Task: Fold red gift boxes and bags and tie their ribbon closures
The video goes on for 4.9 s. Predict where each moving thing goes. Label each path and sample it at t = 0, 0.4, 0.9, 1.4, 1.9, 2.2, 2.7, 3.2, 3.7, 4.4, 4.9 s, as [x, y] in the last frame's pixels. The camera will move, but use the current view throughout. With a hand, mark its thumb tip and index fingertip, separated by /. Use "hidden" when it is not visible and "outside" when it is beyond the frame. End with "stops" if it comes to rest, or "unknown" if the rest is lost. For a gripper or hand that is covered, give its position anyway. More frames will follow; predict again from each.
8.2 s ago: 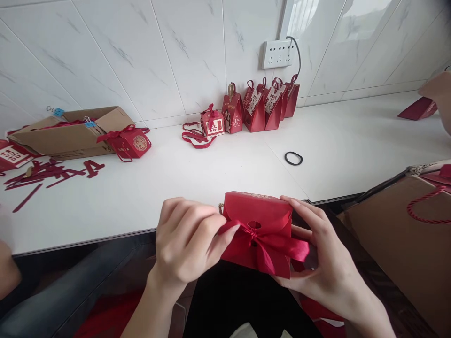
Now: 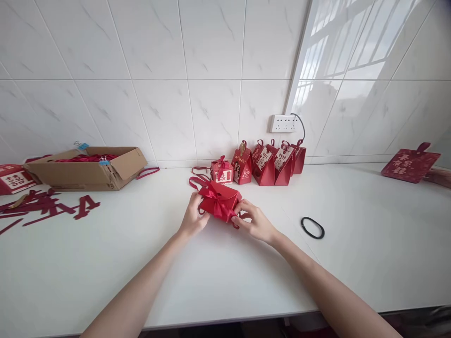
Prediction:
red gift box with a large satin bow: [220, 202] [229, 202] [236, 209] [223, 216] [231, 216] [228, 212] [229, 208] [225, 209] [222, 211] stops
left hand: [211, 212]/[211, 193] [217, 203]/[216, 190] [223, 213]/[221, 192] [217, 207]/[218, 196] [225, 210]/[222, 200] [220, 204]/[207, 200] [218, 207]/[216, 212] [214, 201]/[210, 206] [222, 206]/[209, 190] [221, 203]/[208, 194] [222, 207]/[209, 196]
right hand: [232, 217]/[236, 220] [228, 223]/[231, 233] [250, 191]/[243, 199] [245, 199]/[243, 186] [245, 201]/[250, 207] [247, 198]/[249, 205] [250, 196]/[251, 202] [246, 198]/[249, 205] [238, 206]/[241, 208] [231, 236]/[236, 237] [235, 233]/[246, 239]

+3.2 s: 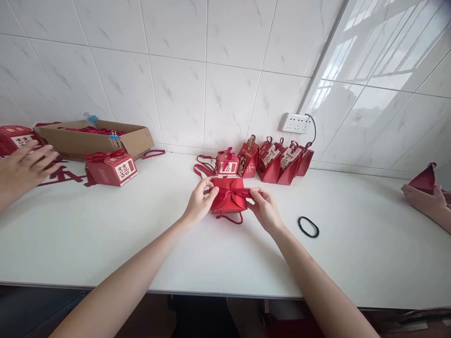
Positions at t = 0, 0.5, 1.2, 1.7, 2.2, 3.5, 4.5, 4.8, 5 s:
left hand: [218, 187]/[213, 191] [225, 193]/[214, 177] [225, 190]/[213, 181] [225, 194]/[213, 182] [230, 201]/[219, 184] [230, 223]/[230, 238] [220, 192]/[211, 200] [217, 190]/[210, 200] [215, 190]/[208, 200]
right hand: [251, 188]/[252, 196] [242, 195]/[243, 197] [231, 221]/[236, 223] [236, 218]/[245, 226] [242, 195]/[245, 207] [231, 195]/[239, 184] [240, 193]/[246, 194] [247, 191]/[248, 202] [247, 193]/[250, 206]

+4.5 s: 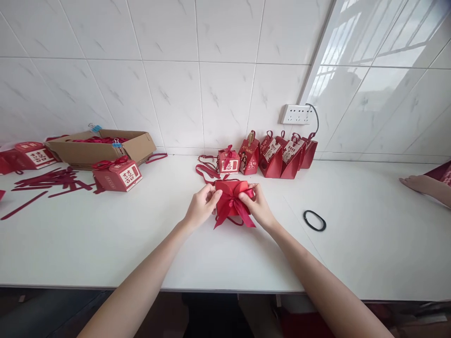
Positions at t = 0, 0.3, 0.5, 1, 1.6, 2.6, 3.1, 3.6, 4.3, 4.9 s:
red gift box with a large satin bow: [233, 200] [231, 198] [229, 199] [228, 195] [227, 195] [227, 196] [226, 198] [227, 198] [227, 197] [225, 194]
left hand: [220, 191]/[213, 200] [218, 190]/[212, 200] [216, 189]/[210, 199] [213, 187]/[208, 197] [221, 191]/[212, 194] [229, 196]/[215, 181] [228, 193]/[213, 182] unknown
right hand: [241, 191]/[248, 191] [248, 188]/[250, 200] [247, 190]/[251, 203] [245, 190]/[242, 195] [237, 195]/[240, 191] [240, 212]/[245, 223] [229, 225]/[231, 235] [217, 226]/[224, 238] [216, 219]/[220, 229] [232, 214]/[239, 227]

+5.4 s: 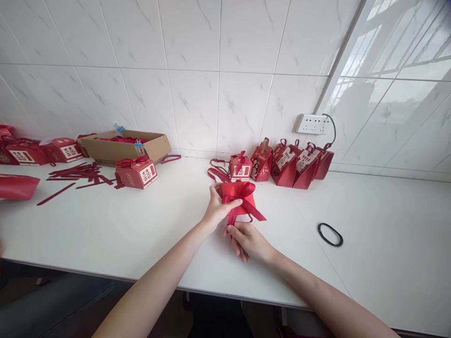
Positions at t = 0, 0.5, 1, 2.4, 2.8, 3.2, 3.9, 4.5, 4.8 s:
right hand: [226, 225]/[225, 237] [225, 241]/[236, 255] [253, 202]/[264, 218] [255, 197]/[258, 202] [254, 202]/[259, 211] [253, 200]/[257, 210] [254, 197]/[258, 206] [256, 200]/[258, 208] [251, 207]/[256, 206]

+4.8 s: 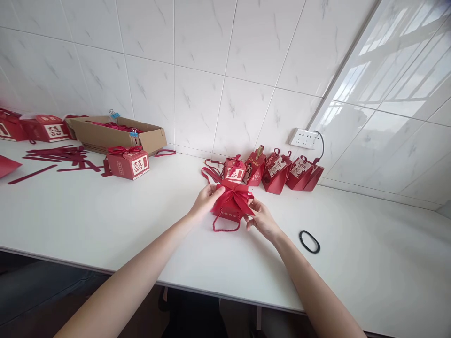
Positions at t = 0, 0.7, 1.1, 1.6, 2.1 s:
left hand: [225, 186]/[220, 192] [229, 197]/[226, 190] [228, 200]/[225, 192] [231, 206]/[223, 187] [233, 211]/[233, 189]
right hand: [242, 208]/[246, 208] [242, 208]/[245, 187] [259, 201]/[254, 193] [246, 212]/[255, 222] [245, 213]/[257, 212]

